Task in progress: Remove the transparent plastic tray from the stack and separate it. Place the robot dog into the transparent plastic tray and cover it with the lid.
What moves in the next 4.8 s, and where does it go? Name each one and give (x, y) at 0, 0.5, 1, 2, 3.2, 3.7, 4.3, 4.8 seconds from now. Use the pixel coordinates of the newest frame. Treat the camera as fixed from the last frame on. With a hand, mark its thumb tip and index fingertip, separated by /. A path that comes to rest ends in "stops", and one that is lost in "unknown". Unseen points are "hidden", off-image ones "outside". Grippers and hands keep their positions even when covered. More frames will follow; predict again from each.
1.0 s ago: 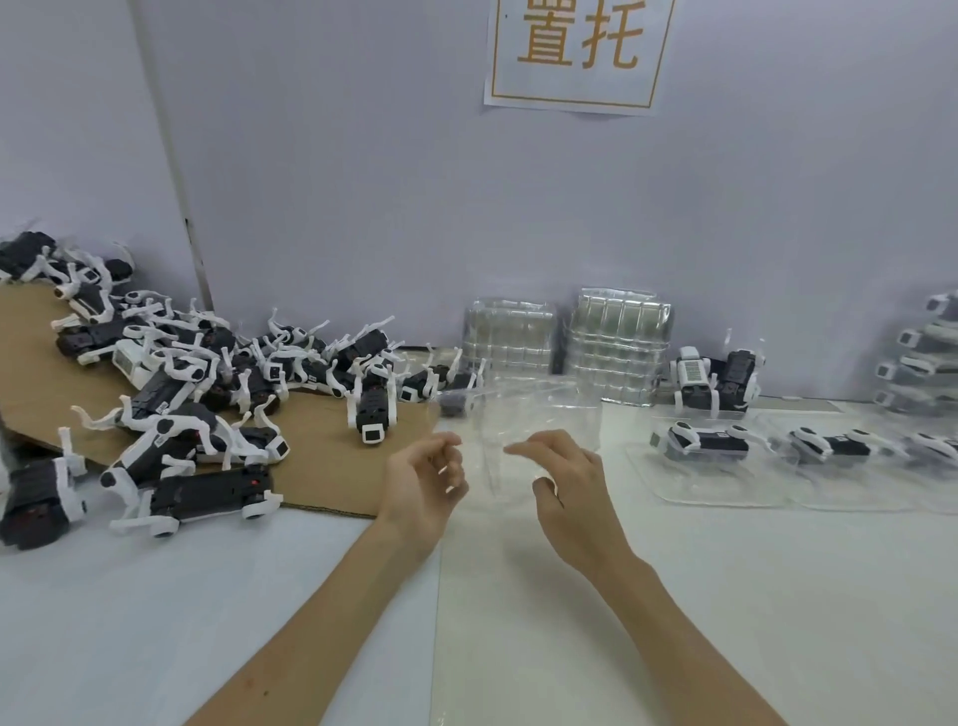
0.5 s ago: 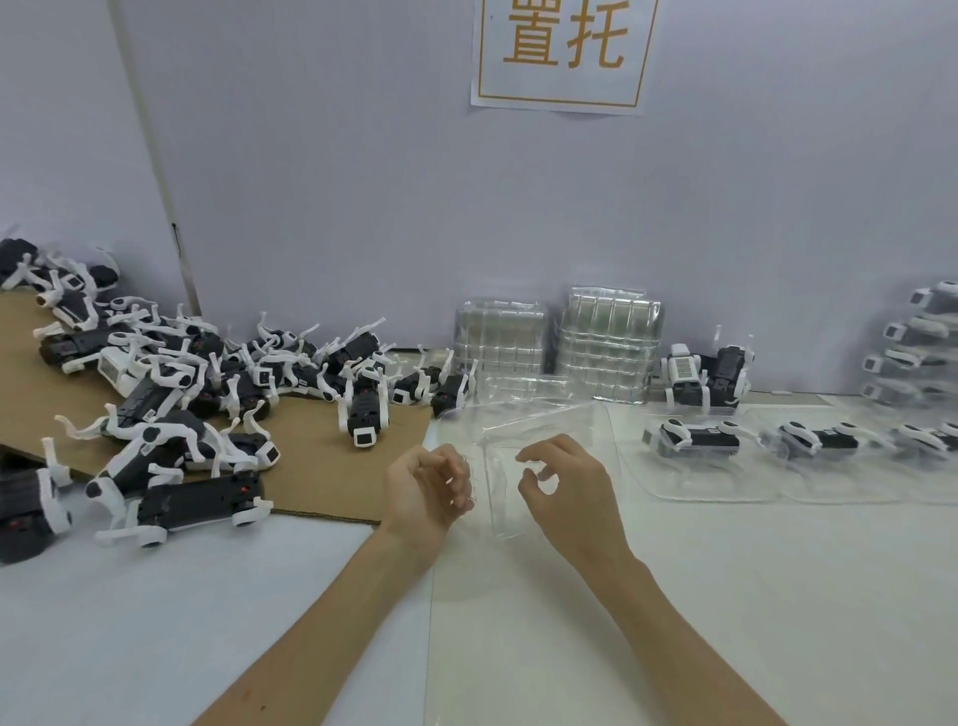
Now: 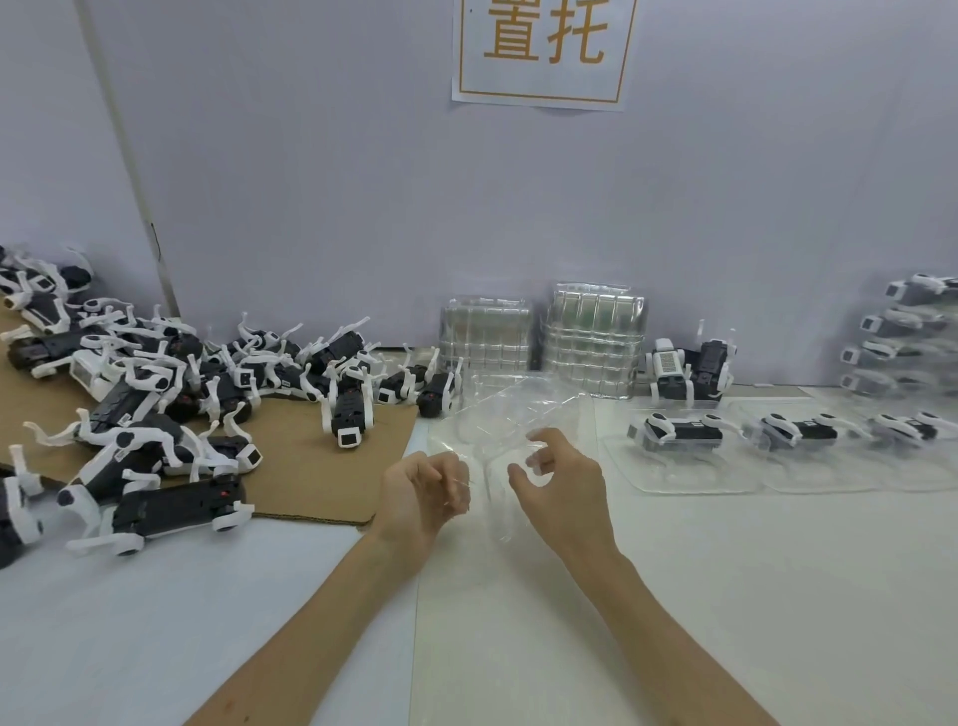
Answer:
transparent plastic tray: (512, 455) (500, 449) (445, 470) (475, 500) (488, 500) (488, 500) (488, 500) (502, 511)
black and white robot dog: (175, 507) (175, 507) (175, 507) (297, 436) (506, 394) (482, 421) (492, 455) (497, 472)
left hand: (440, 481)/(448, 491) (434, 453)/(429, 447) (363, 448)/(355, 433) (395, 407)/(402, 420) (535, 489)/(549, 469) (400, 451)/(422, 418) (405, 450)/(443, 428) (457, 463)/(467, 439)
right hand: (511, 466)/(523, 436) (506, 462)/(515, 418) (491, 487)/(474, 468) (501, 458)/(486, 456) (531, 417)/(523, 380) (509, 414)/(489, 395) (510, 448)/(486, 430) (524, 468)/(497, 454)

